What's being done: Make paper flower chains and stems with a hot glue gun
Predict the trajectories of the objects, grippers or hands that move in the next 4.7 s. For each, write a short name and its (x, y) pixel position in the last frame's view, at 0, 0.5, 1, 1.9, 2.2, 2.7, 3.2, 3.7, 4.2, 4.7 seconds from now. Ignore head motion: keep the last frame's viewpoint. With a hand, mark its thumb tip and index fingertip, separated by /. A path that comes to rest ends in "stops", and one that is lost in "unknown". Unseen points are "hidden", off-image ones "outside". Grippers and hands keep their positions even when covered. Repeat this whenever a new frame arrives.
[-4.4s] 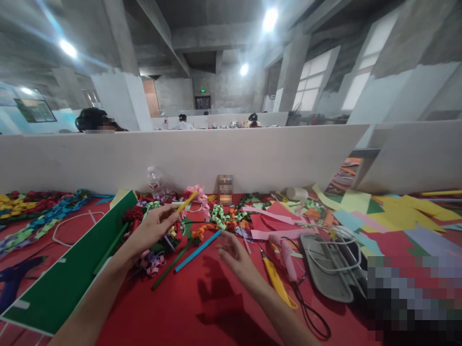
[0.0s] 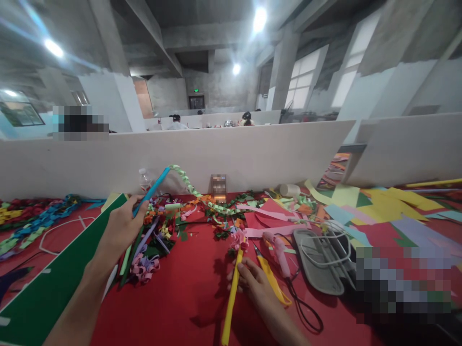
blue paper stem with light green chain: (154, 188) (151, 183) (139, 175) (109, 120) (96, 97) (135, 141) (155, 226) (127, 148) (89, 90) (138, 148)
dark green paper stem with orange flower chain: hidden hidden (141, 255) (141, 255) (141, 255) (141, 255) (153, 237) (133, 151) (97, 91) (143, 147)
left hand: (148, 202)/(148, 200) (144, 197)/(144, 192) (134, 193)/(132, 188) unknown
right hand: (238, 264)/(236, 269) (238, 264)/(235, 269) (237, 265)/(234, 270) (235, 267)/(232, 273) (233, 267)/(232, 274) (234, 267)/(231, 273) (232, 269)/(230, 275) stops

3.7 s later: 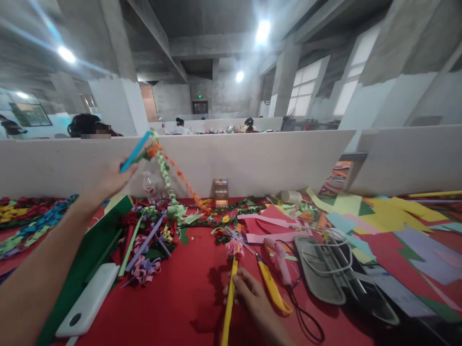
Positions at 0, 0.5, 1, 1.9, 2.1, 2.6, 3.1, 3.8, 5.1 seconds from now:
yellow paper stem with pink flower chain: (233, 275) (234, 275) (233, 275) (235, 274) (233, 277) (233, 274) (230, 278) (228, 270) (219, 263)
blue paper stem with light green chain: (136, 152) (104, 98) (144, 152) (151, 224) stops
dark green paper stem with orange flower chain: (142, 156) (114, 101) (150, 152) hidden hidden hidden hidden hidden hidden
dark green paper chain: hidden (216, 221) (216, 221) (216, 221) (216, 221) (220, 215) (214, 179) (208, 225) (201, 226)
left hand: (138, 166)/(133, 173) (116, 120)/(112, 127) (146, 167)/(144, 167) (194, 225)/(195, 224) (191, 213)/(193, 214) (194, 213)/(197, 212) (182, 166)/(181, 162) (185, 268)/(184, 258) (190, 267)/(196, 257)
right hand: (233, 275)/(230, 282) (232, 275)/(229, 280) (233, 276)/(230, 282) (235, 277)/(231, 283) (232, 278)/(228, 285) (232, 279)/(228, 286) (230, 280)/(228, 287) (227, 276)/(226, 284) (224, 268)/(227, 285)

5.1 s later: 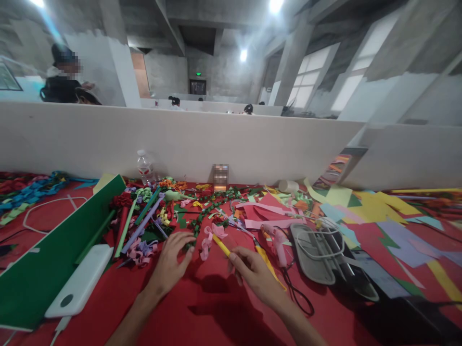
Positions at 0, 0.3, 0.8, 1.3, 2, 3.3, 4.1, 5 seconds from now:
yellow paper stem with pink flower chain: (222, 247) (229, 244) (236, 241) (229, 252) (210, 247) (256, 278) (263, 285) (266, 285)
left hand: (190, 249)/(196, 240) (200, 262)/(205, 252) (189, 245)/(186, 238) (195, 252)/(190, 238) (176, 240)/(179, 235) (188, 246)/(189, 244) (198, 270)/(204, 268) (191, 248)/(190, 252)
right hand: (229, 253)/(229, 268) (235, 249)/(232, 263) (242, 249)/(238, 257) (228, 255)/(223, 253) (211, 238)/(211, 231) (207, 244)/(210, 238) (214, 242)/(214, 236) (210, 246)/(212, 237)

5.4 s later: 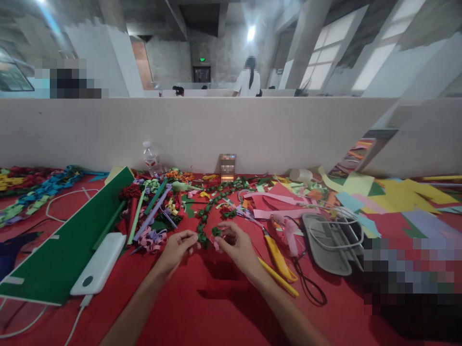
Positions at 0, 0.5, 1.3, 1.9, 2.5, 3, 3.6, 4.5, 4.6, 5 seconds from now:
yellow paper stem with pink flower chain: (269, 270) (252, 255) (255, 259) (256, 260) (254, 258) stops
left hand: (200, 235)/(198, 243) (202, 240)/(200, 244) (203, 244)/(204, 242) (204, 242)/(206, 242) (205, 243)/(206, 242) (204, 244)/(205, 241) (207, 245)/(207, 248) (205, 247)/(202, 254) stops
right hand: (216, 237)/(218, 228) (206, 247)/(206, 244) (208, 245)/(206, 243) (210, 241)/(207, 243) (208, 242)/(207, 247) (208, 245)/(204, 246) (212, 246)/(206, 244) (207, 247)/(205, 251) stops

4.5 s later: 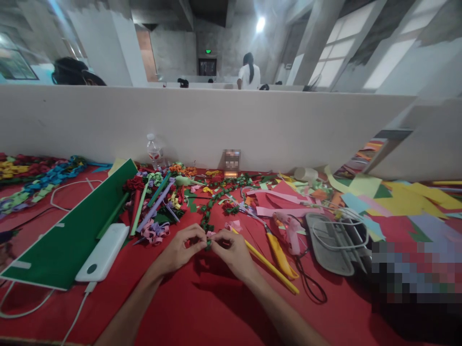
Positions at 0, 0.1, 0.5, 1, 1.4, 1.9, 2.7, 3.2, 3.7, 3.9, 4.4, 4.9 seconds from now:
left hand: (207, 242)/(205, 248) (207, 242)/(205, 249) (206, 244)/(204, 250) (206, 244)/(207, 243) (203, 241)/(208, 240) (203, 243)/(211, 239) (208, 238)/(208, 239) (208, 239)/(206, 241) (203, 242)/(210, 240) (203, 242)/(208, 241) (203, 241)/(207, 244) (203, 243)/(207, 247)

